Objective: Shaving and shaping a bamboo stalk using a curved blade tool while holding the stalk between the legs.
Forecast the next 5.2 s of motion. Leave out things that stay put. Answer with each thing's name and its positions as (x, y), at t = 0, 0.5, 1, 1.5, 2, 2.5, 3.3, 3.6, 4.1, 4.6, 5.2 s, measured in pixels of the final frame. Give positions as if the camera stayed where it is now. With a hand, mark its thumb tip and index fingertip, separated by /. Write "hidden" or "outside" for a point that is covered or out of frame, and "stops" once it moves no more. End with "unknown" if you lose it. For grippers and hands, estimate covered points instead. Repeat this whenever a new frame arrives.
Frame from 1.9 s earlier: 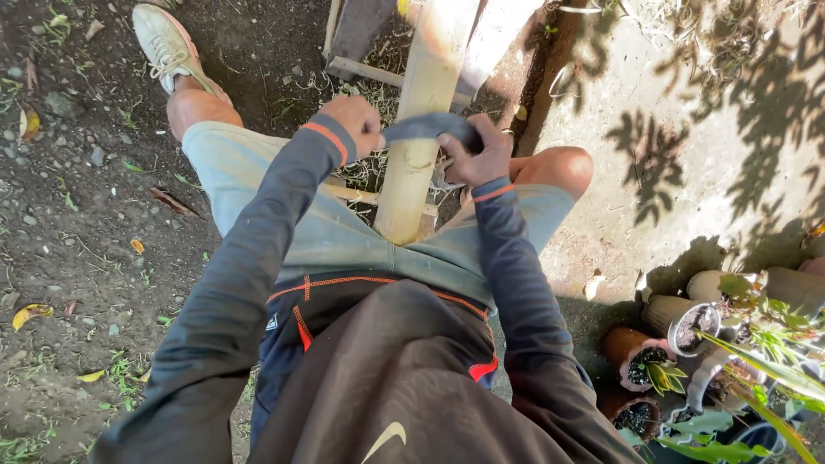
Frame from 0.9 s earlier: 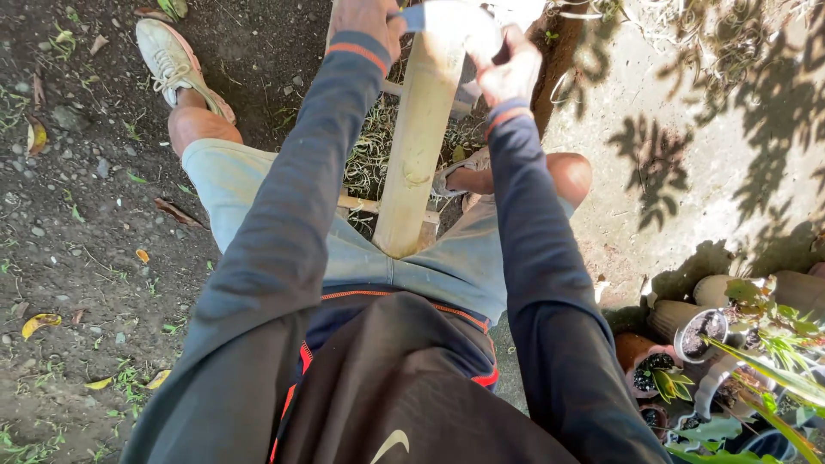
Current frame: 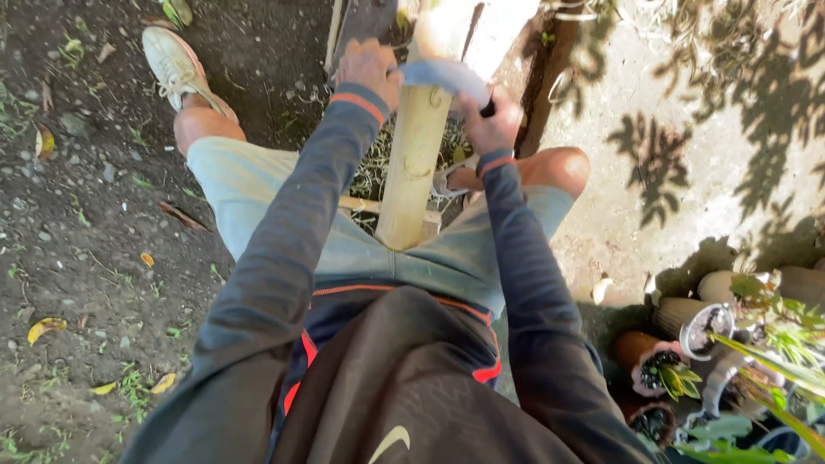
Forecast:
curved machete blade: (449, 73) outside (443, 41) (452, 28) (463, 1) (436, 100) (519, 93) (516, 94) (477, 108) (470, 108) (499, 105)
left hand: (398, 72)/(390, 68) outside (396, 38)/(386, 27) (404, 33)/(393, 23) (408, 9)/outside (399, 86)/(391, 74) (422, 125)/(408, 75) (430, 222)/(433, 202) (431, 205)/(386, 174) (426, 202)/(386, 175) (422, 217)/(386, 182)
right hand: (461, 89)/(479, 92) (465, 9)/(488, 17) (456, 70)/(471, 74) (465, 57)/(481, 68) (466, 24)/(479, 27) (454, 118)/(469, 127) (536, 117)/(498, 128) (523, 115)/(495, 125) (486, 133)/(471, 154) (482, 133)/(465, 155) (505, 136)/(477, 151)

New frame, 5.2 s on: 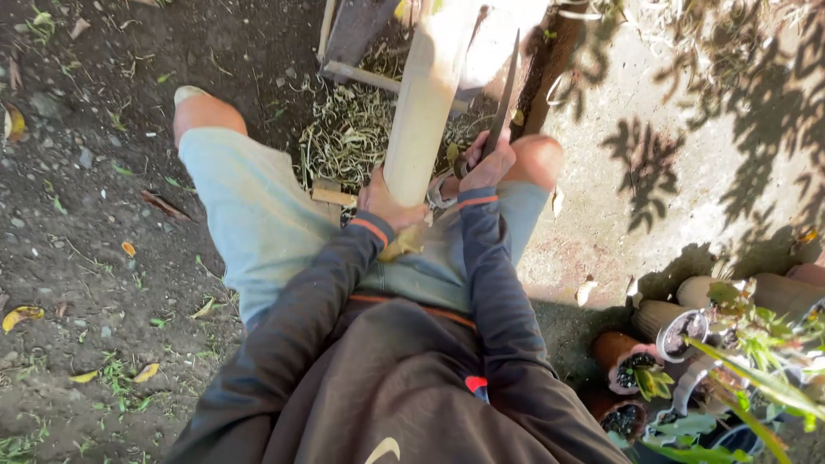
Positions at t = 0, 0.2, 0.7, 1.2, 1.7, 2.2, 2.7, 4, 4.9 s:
curved machete blade: (504, 103) (486, 102) (532, 94) (485, 89) (422, 141) (434, 143) (438, 100) (443, 72) (443, 82)
bamboo stalk: (423, 111) (428, 105) (427, 128) (426, 120) stops
left hand: (424, 211)/(389, 176) (420, 221)/(390, 181) (404, 201)/(385, 181) (458, 243)/(474, 228) (396, 114)/(397, 123) (388, 112)/(391, 120) (389, 73)/(390, 89) (397, 41)/(397, 51) (397, 46)/(391, 53)
right hand: (509, 133)/(480, 148) (498, 136)/(478, 151) (535, 124)/(506, 139) (507, 120)/(492, 136) (431, 140)/(452, 136) (532, 94)/(520, 98) (540, 42)/(526, 54) (555, 24)/(534, 43) (548, 35)/(529, 41)

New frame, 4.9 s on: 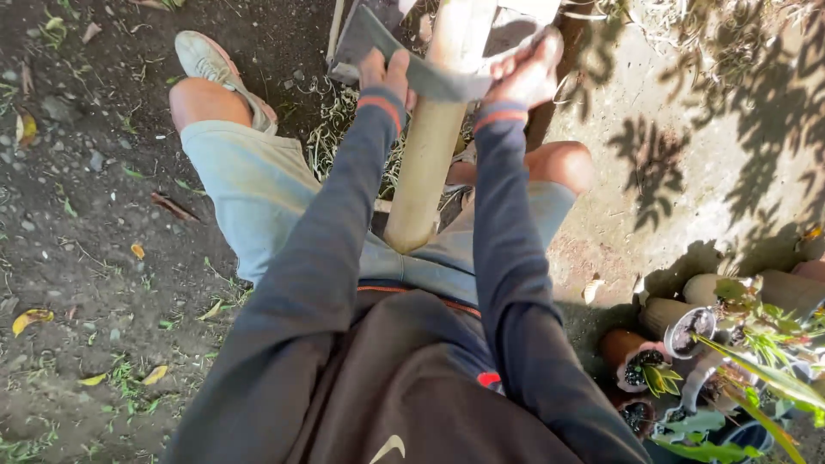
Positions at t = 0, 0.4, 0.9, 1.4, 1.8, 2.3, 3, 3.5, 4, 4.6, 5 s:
curved machete blade: (447, 85) (441, 112) (441, 95) (444, 99) (441, 101) (439, 97) (436, 101) (450, 61) (439, 83) (464, 16) (443, 32)
left hand: (400, 50)/(394, 57) (400, 67)/(395, 72) (398, 68)/(394, 78) (400, 62)/(394, 72) (397, 68)/(396, 80) (392, 72)/(394, 87) (390, 63)/(391, 79) (390, 20)/(390, 38) (395, 81)/(362, 66) (399, 11)/outside (400, 41)/(374, 38)
right hand: (553, 37)/(533, 43) (542, 68)/(527, 69) (545, 57)/(522, 71) (543, 57)/(524, 64) (550, 56)/(529, 59) (543, 36)/(528, 45) (544, 55)/(522, 71) (539, 15)/(557, 4) (485, 117)/(492, 124) (491, 37)/(506, 25) (483, 76)/(495, 73)

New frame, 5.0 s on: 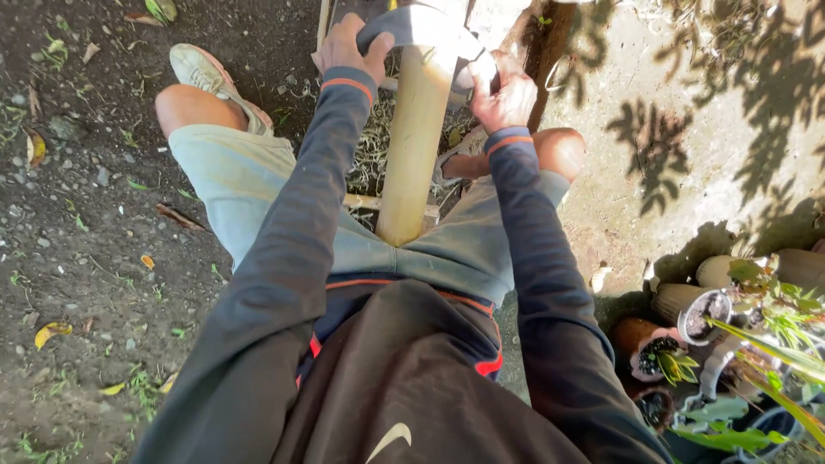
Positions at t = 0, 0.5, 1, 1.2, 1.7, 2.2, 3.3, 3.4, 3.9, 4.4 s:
curved machete blade: (432, 26) (434, 37) (435, 38) (429, 65) (430, 33) (434, 35) (440, 22) (437, 30) (437, 41) (441, 27)
left hand: (390, 38)/(364, 36) (389, 50)/(365, 47) (390, 47)/(365, 38) (387, 64)/(364, 58) (393, 46)/(368, 32) (403, 33)/(379, 3) (401, 21)/(378, 2) (400, 30)/(378, 9) (397, 33)/(374, 16) (405, 25)/(381, 10)
right hand: (472, 67)/(485, 63) (469, 82)/(485, 72) (469, 81)/(486, 70) (466, 102)/(482, 92) (462, 89)/(479, 88) (455, 87)/(466, 96) (461, 65)/(479, 66) (461, 72)/(474, 75) (458, 70)/(470, 77) (457, 74)/(465, 79)

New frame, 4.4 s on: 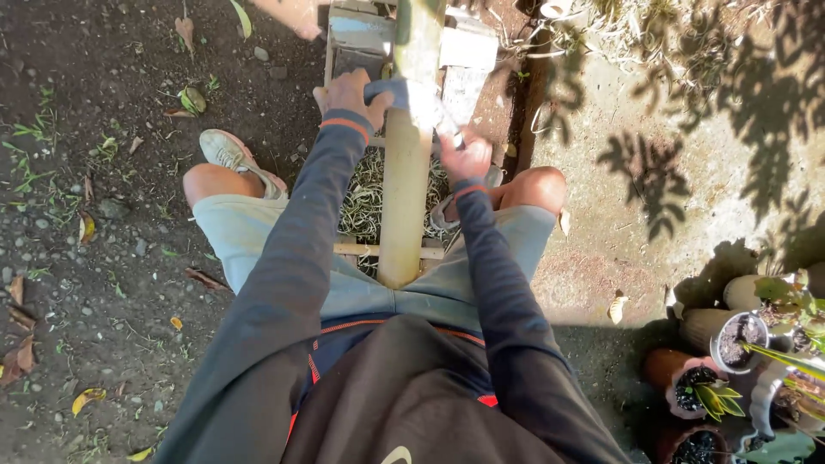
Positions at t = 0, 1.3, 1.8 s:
curved machete blade: (423, 99) (414, 110) (421, 151)
left hand: (392, 101)/(370, 91) (389, 115)/(368, 106) (396, 155)/(388, 144)
right hand: (442, 136)/(450, 139) (443, 145)/(459, 153) (445, 172)/(451, 165)

